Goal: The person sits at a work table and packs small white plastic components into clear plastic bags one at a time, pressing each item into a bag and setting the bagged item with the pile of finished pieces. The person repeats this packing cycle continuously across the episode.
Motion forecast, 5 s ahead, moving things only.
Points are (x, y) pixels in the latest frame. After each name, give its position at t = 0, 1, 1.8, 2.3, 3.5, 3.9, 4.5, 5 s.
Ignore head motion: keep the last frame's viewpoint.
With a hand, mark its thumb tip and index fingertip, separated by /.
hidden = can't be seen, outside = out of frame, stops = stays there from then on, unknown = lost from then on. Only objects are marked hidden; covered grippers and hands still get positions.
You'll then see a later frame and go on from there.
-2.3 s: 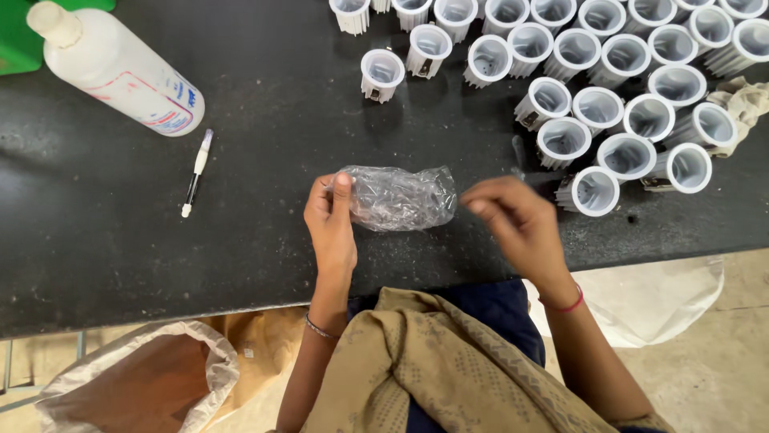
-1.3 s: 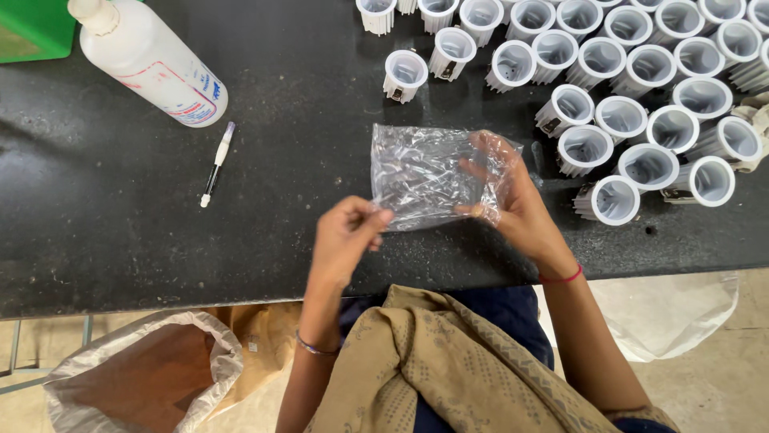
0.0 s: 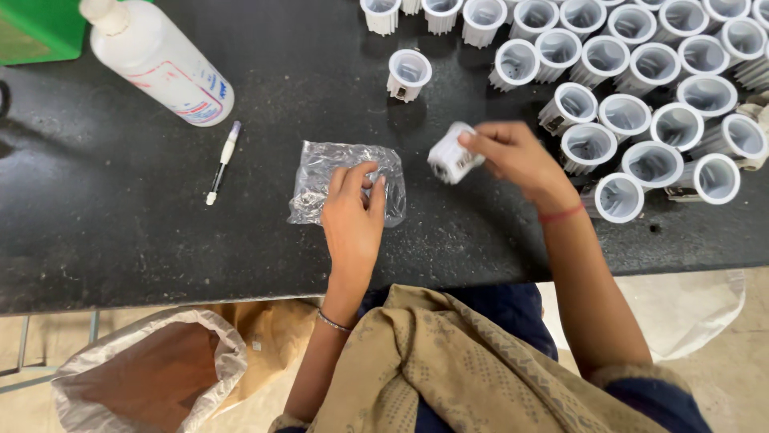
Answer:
clear plastic bag: (346, 184) (381, 156) (409, 217) (406, 214) (417, 209) (415, 197) (686, 106) hidden
white ribbed plastic component: (454, 153) (403, 194) (406, 205) (390, 202) (436, 206) (454, 196) (729, 101) hidden
left hand: (383, 179)/(376, 166) (348, 175)/(314, 149) (370, 207)/(388, 194) (403, 212)/(392, 178) (422, 222)/(414, 189) (423, 206)/(419, 170) (465, 200)/(447, 154) (454, 217)/(441, 182)
right hand: (464, 140)/(467, 152) (426, 210)/(408, 190) (432, 218)/(417, 212) (426, 240)/(417, 220) (445, 220)/(446, 189) (433, 244)/(435, 213) (675, 151)/(706, 120) unknown

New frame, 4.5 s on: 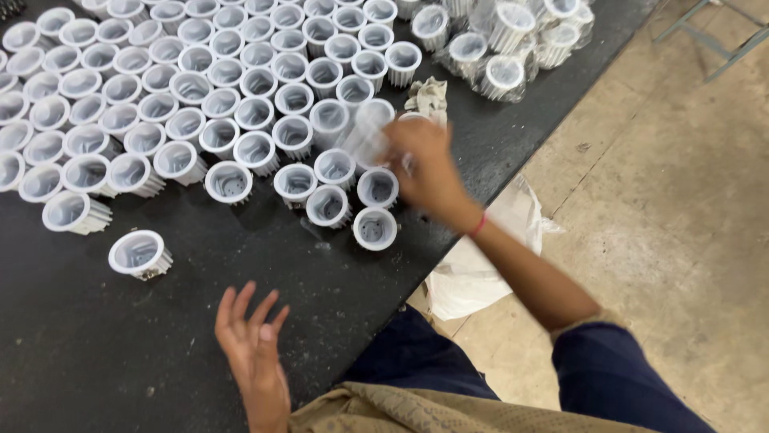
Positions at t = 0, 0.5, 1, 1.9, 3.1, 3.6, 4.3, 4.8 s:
clear plastic bag: hidden hidden hidden hidden (194, 360) (221, 336) (255, 329) (233, 344)
left hand: (270, 324)/(234, 291) (292, 325)/(258, 306) (285, 332)/(254, 311) (302, 332)/(275, 311) (182, 402)/(177, 399) (267, 368)/(255, 359) (212, 394)/(187, 396) (184, 379)/(169, 394)

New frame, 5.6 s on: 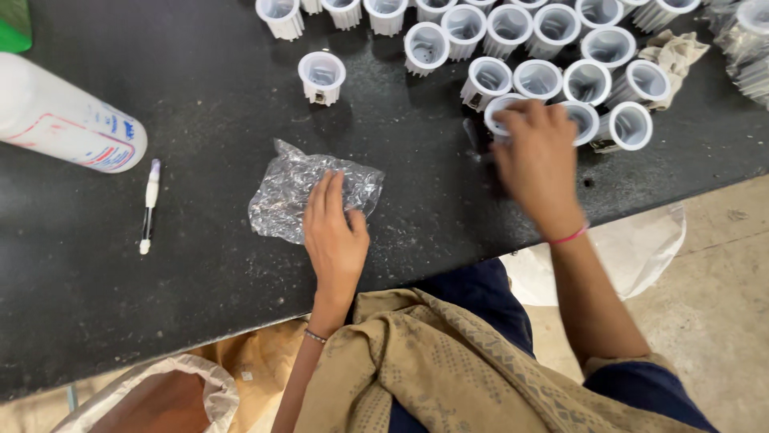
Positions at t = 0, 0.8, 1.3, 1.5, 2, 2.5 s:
clear plastic bag: (312, 196) (329, 178) (366, 180) (356, 193) (357, 197) (381, 212)
white ribbed plastic component: (507, 118) (391, 195) (381, 194) (367, 196) (341, 200) (375, 212)
left hand: (349, 208)/(338, 173) (374, 203)/(362, 173) (374, 213)/(328, 175) (330, 181)/(311, 136) (327, 202)/(334, 172) (387, 228)/(375, 190)
right hand: (491, 149)/(489, 123) (410, 196)/(403, 200) (409, 206)/(395, 190) (395, 206)/(383, 196) (422, 219)/(425, 149) (406, 198)/(401, 187)

